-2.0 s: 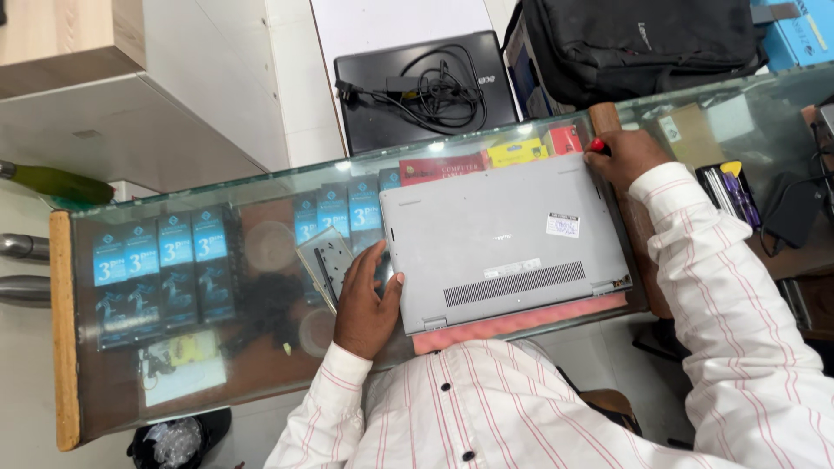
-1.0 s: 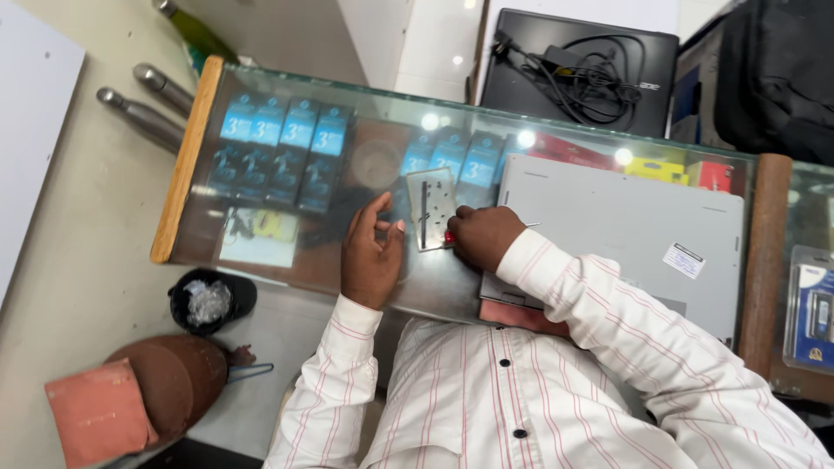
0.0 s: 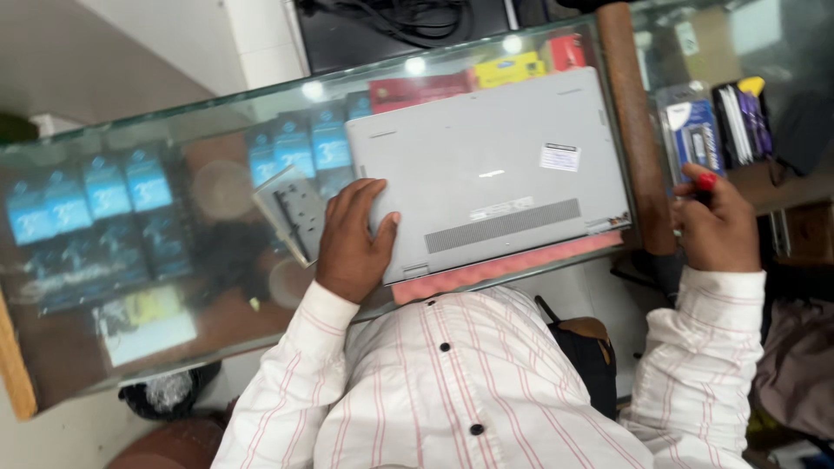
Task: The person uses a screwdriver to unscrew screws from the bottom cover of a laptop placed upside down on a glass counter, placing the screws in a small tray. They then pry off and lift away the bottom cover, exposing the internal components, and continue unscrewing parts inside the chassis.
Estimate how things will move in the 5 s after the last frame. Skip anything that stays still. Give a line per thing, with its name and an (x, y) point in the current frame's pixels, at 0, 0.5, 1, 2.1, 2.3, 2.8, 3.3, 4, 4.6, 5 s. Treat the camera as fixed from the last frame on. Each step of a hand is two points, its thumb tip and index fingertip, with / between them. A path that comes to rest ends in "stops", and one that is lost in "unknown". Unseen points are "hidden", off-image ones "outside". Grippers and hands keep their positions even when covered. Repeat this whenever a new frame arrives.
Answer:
black screwdriver with red cap: (700, 184) (637, 135) (632, 132) (630, 153) (630, 153) (630, 153) (634, 140) (564, 253) (537, 249) (528, 251)
left hand: (394, 218)/(381, 183) (390, 209)/(373, 169) (390, 221)/(371, 188) (390, 289)/(391, 264) (389, 293)/(391, 267) (382, 292)/(389, 265) (378, 291)/(384, 266) (380, 276)/(382, 250) (384, 264)/(376, 236) (393, 258)/(369, 221)
right hand: (685, 203)/(688, 167) (622, 146)/(638, 133) (626, 149)/(642, 134) (634, 193)/(636, 186) (634, 196)/(635, 187) (642, 181)/(642, 174) (622, 152)/(644, 129) (576, 253)/(575, 240) (541, 253)/(562, 248) (539, 267)/(546, 254)

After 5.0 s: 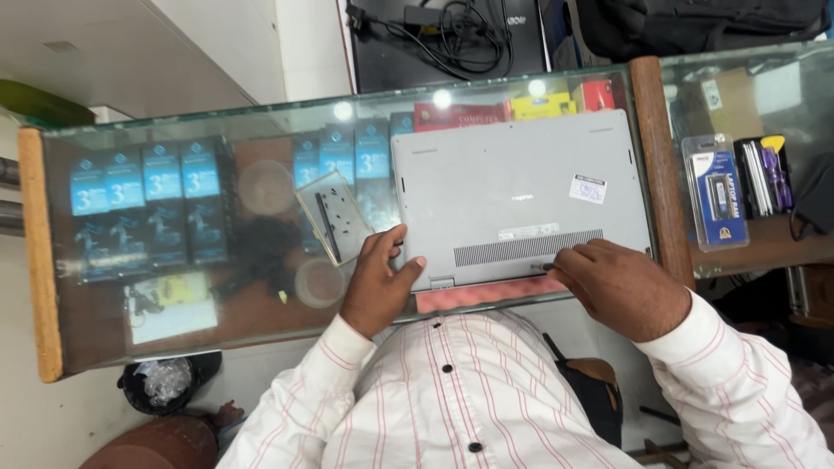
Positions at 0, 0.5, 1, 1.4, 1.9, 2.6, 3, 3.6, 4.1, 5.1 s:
black screwdriver with red cap: (550, 267) (544, 266) (541, 264) (537, 263) (532, 263) (538, 256) (538, 252) (531, 254) (533, 254) (542, 260)
left hand: (420, 262)/(401, 226) outside/(748, 241) outside outside outside/(768, 315) (449, 226)/(428, 159) (444, 253)/(428, 200) (464, 260)/(441, 208) (474, 264)/(456, 210) (518, 265)/(519, 264)
right hand: (559, 283)/(567, 272) (555, 272)/(539, 256) (552, 273)/(545, 264) (546, 275)/(547, 269) (528, 269)/(535, 261) (548, 270)/(537, 245) (544, 256)/(549, 239) (537, 253)/(537, 240) (543, 256)/(542, 241) (559, 268)/(552, 250)

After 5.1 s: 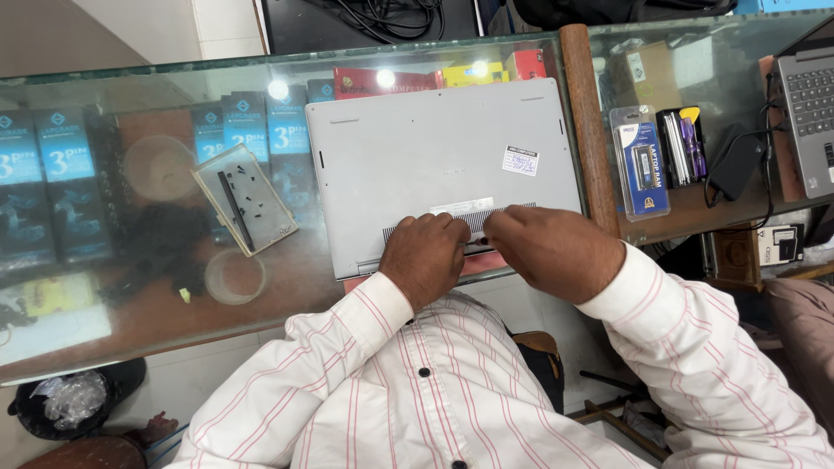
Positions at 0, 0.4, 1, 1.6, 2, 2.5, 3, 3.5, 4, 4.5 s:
black screwdriver with red cap: (483, 241) (484, 243) (515, 231) (600, 180) (691, 168) (610, 206) (601, 205) (600, 197) (596, 178) (591, 159)
left hand: (459, 247)/(460, 246) (460, 253)/(461, 245) (456, 239)/(453, 240) (263, 218)/(254, 207) (332, 254)/(320, 223) (332, 234)/(316, 195) (330, 243)/(320, 210) (339, 237)/(321, 205) (332, 191)/(323, 160) (346, 122)/(334, 98)
right hand: (503, 248)/(494, 228) (502, 248)/(504, 232) (524, 242)/(531, 226) (618, 179)/(628, 181) (728, 183)/(714, 190) (592, 203)/(587, 204) (585, 207)/(579, 205) (586, 200)/(578, 200) (583, 182)/(577, 192) (576, 165)/(577, 183)

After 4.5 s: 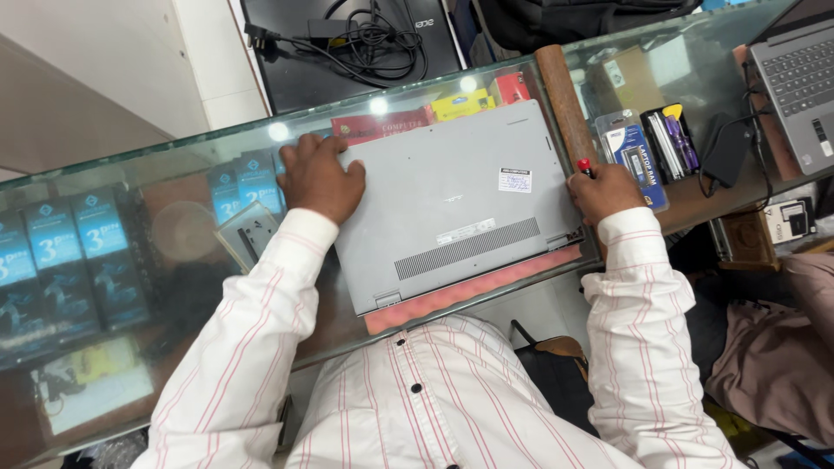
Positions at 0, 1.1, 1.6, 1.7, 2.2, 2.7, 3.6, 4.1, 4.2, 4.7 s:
black screwdriver with red cap: (585, 169) (586, 139) (602, 176) (598, 180) (504, 247) (643, 218) (626, 226) (621, 224) (627, 221) (627, 220)
left hand: (357, 168)/(343, 149) (472, 137)/(469, 115) (571, 205)/(555, 197) (559, 217)/(540, 217) (475, 270)/(472, 270) (477, 253)/(467, 197) (470, 253)/(458, 200) stops
right hand: (572, 177)/(576, 193) (577, 145)/(567, 155) (648, 156)/(626, 177) (637, 166)/(617, 195) (513, 237)/(500, 248) (626, 210)/(648, 205) (622, 223)/(641, 219) (624, 222)/(633, 210) (619, 227)/(627, 205) (619, 231)/(626, 205)

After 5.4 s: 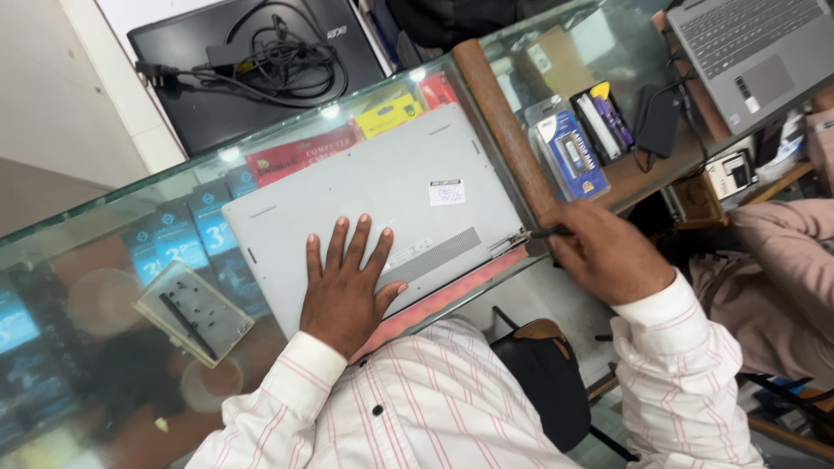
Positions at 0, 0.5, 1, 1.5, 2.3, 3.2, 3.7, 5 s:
black screwdriver with red cap: (554, 232) (566, 227) (573, 242) (589, 244) (635, 180) (618, 172) (615, 170) (615, 178)
left hand: (405, 288)/(386, 232) (406, 287)/(385, 232) (492, 274)/(491, 262) (537, 279)/(521, 245) (547, 242)/(536, 224) (598, 210)/(564, 198) (609, 201)/(568, 190) (609, 203)/(570, 191)
right hand: (548, 238)/(549, 216) (567, 241)/(569, 216) (574, 245)/(587, 232) (591, 251)/(601, 237) (637, 189)/(645, 172) (629, 180)/(627, 162) (627, 170)/(625, 160) (626, 171)/(614, 168)

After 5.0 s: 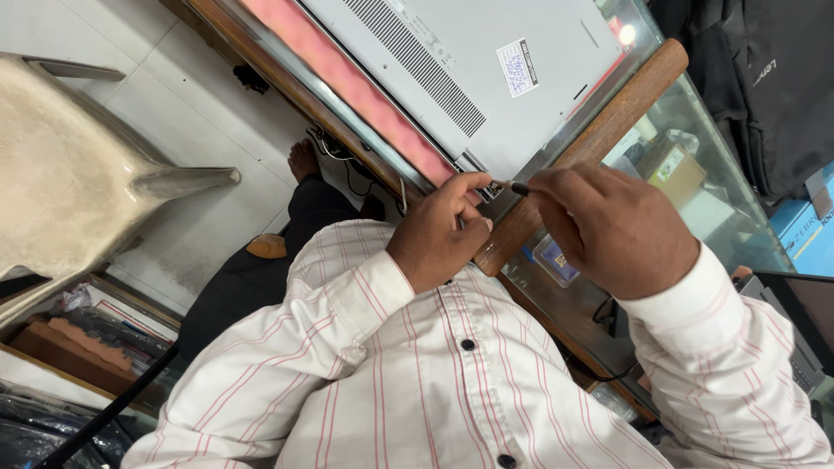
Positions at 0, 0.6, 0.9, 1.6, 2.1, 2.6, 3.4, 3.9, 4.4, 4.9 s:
black screwdriver with red cap: (525, 190) (530, 186) (562, 186) (576, 183) (603, 193) (606, 189) (562, 183) (551, 180) stops
left hand: (486, 227)/(483, 182) (490, 221)/(487, 179) (486, 206)/(485, 175) (515, 186)/(519, 172) (551, 202)/(532, 191) (514, 197)/(507, 152) (493, 227)/(490, 180) (490, 233)/(489, 178) (490, 234)/(491, 178) (485, 228)/(491, 182)
right hand: (539, 200)/(539, 178) (541, 199)/(547, 185) (564, 201)/(569, 182) (577, 199)/(595, 181) (612, 206)/(624, 196) (611, 199)/(627, 194) (559, 197)/(583, 176) (556, 193)/(566, 173) (553, 194)/(563, 177) (550, 197)/(552, 174)

